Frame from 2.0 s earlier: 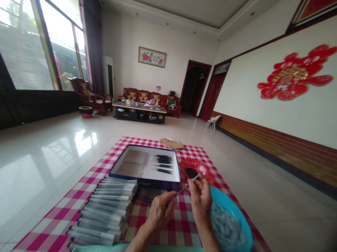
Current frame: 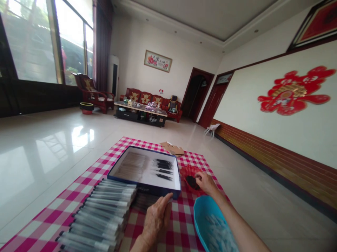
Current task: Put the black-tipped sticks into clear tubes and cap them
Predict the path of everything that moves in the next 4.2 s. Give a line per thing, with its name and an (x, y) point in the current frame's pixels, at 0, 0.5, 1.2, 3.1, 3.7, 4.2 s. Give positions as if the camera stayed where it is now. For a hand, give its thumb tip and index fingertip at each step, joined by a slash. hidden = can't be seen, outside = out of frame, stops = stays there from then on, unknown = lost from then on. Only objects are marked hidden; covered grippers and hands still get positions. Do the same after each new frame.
clear pen tube: (170, 200) (172, 202) (173, 204) (157, 209) (156, 208) (155, 209)
small black end plug: (195, 177) (179, 201) (177, 204) (177, 213) hidden hidden
left hand: (168, 204)/(173, 194) (171, 206)/(174, 200) (172, 208)/(177, 205) (173, 215)/(173, 217) stops
right hand: (195, 177)/(193, 176) (183, 201)/(181, 195) (179, 205)/(177, 200) (181, 214)/(176, 215) (180, 212)/(175, 215) (179, 212)/(176, 219)

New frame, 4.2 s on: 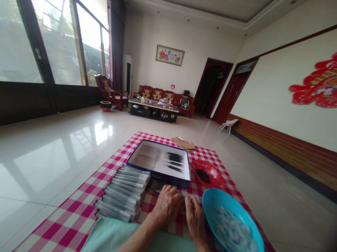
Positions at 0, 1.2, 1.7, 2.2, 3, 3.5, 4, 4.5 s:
clear pen tube: (166, 193) (173, 189) (170, 182) (182, 186) (184, 189) (191, 199) (193, 205) (195, 208)
translucent pen cap: hidden hidden hidden hidden (229, 210) (207, 198) (203, 202) (203, 204)
left hand: (182, 199)/(182, 201) (183, 201)/(181, 210) (178, 186)/(175, 177) (182, 190)/(183, 185) (184, 195)/(186, 188) (188, 203)/(193, 197) (189, 207)/(196, 205) (194, 208)/(190, 222)
right hand: (188, 198)/(185, 203) (192, 196)/(187, 202) (180, 200)/(172, 204) (235, 222)/(233, 218) (229, 210)/(226, 207) (210, 200)/(207, 196) (208, 202)/(204, 198) (207, 203)/(202, 195)

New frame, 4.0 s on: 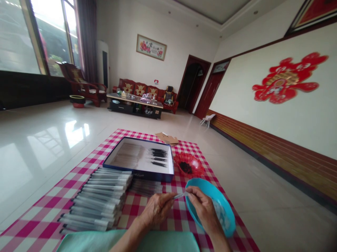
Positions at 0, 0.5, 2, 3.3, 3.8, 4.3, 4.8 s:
clear pen tube: (176, 197) (178, 200) (155, 191) hidden hidden hidden hidden
translucent pen cap: (185, 194) (186, 195) (161, 191) hidden hidden hidden hidden
clear pen tube: hidden hidden hidden hidden hidden (148, 144) (145, 162)
left hand: (172, 201)/(179, 197) (177, 201)/(173, 215) (153, 190)/(155, 193) (141, 160)/(139, 163) (136, 156)/(135, 152) (148, 147)/(149, 147) (146, 162)/(148, 162)
right hand: (190, 193)/(186, 190) (189, 194)/(184, 187) (176, 200)/(175, 189) (168, 201)/(165, 195) unknown

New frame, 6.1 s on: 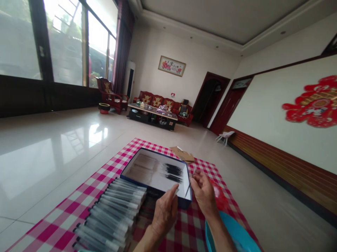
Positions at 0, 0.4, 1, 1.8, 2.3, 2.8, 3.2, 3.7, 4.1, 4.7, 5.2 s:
clear pen tube: (176, 191) (193, 213) (195, 215) (185, 204) (184, 203) (188, 206) (191, 207) (189, 208) (174, 211) (160, 230) (179, 232)
black-tipped refill stick: (190, 184) (215, 210) (210, 209) hidden hidden hidden hidden hidden hidden hidden hidden
small black end plug: hidden hidden hidden hidden hidden (198, 204) (195, 207) (193, 210) (195, 215) hidden hidden
left hand: (175, 197)/(178, 185) (193, 217)/(197, 214) (194, 219)/(198, 218) (184, 208)/(189, 202) (184, 207)/(188, 200) (186, 210)/(191, 206) (188, 211)/(193, 207) (188, 211)/(193, 208) (190, 216)/(193, 218) (178, 237)/(181, 239) (177, 237)/(181, 240)
right hand: (192, 177)/(194, 171) (222, 209)/(234, 201) (208, 211)/(217, 202) (209, 193)/(205, 192) (205, 188)/(204, 188) (201, 206)/(199, 200) (196, 211)/(194, 205) (195, 212)/(191, 206) (198, 217)/(194, 211) (188, 232)/(182, 239) (186, 231)/(181, 238)

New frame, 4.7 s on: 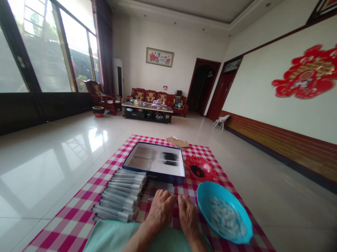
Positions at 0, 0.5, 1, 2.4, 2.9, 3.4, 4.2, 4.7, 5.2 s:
clear pen tube: (160, 199) (174, 198) (176, 197) (167, 190) (166, 180) (170, 182) (178, 192) (181, 196) (182, 200)
translucent pen cap: hidden hidden hidden hidden hidden hidden (219, 197) (192, 191) (191, 196)
left hand: (173, 201)/(177, 203) (173, 201)/(176, 203) (173, 202)/(178, 199) (176, 203)/(178, 203) (171, 193)/(171, 188) (170, 193)/(170, 185) (173, 198)/(176, 194) (176, 201)/(179, 199) (180, 204)/(181, 210)
right hand: (180, 196)/(177, 203) (180, 196)/(176, 202) (181, 196)/(177, 199) (185, 193)/(180, 202) (175, 199)/(170, 201) (182, 197)/(178, 196) (215, 197)/(212, 195) (196, 192)/(192, 190) (192, 195)/(188, 192)

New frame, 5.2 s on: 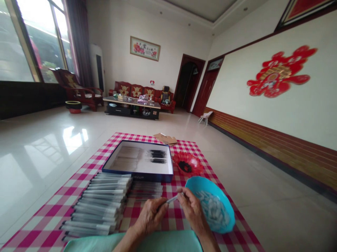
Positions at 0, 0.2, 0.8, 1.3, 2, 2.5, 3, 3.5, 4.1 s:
clear pen tube: (171, 200) (172, 200) (168, 201) (167, 201) (166, 202) (163, 199) (153, 206) hidden hidden
translucent pen cap: (180, 195) (179, 193) (173, 196) (171, 197) (169, 198) (168, 195) (159, 205) hidden hidden
left hand: (168, 205)/(169, 210) (170, 204)/(174, 212) (169, 204)/(173, 193) (166, 204)/(172, 192) (162, 206)/(170, 193) (159, 204)/(162, 202) (149, 208)/(153, 209) (149, 200)/(152, 201) (149, 186)/(152, 184)
right hand: (180, 194)/(176, 191) (181, 193)/(175, 189) (173, 195)/(169, 191) (171, 196)/(168, 191) (170, 197)/(167, 193) (176, 197)/(174, 190) (174, 196)/(170, 192) stops

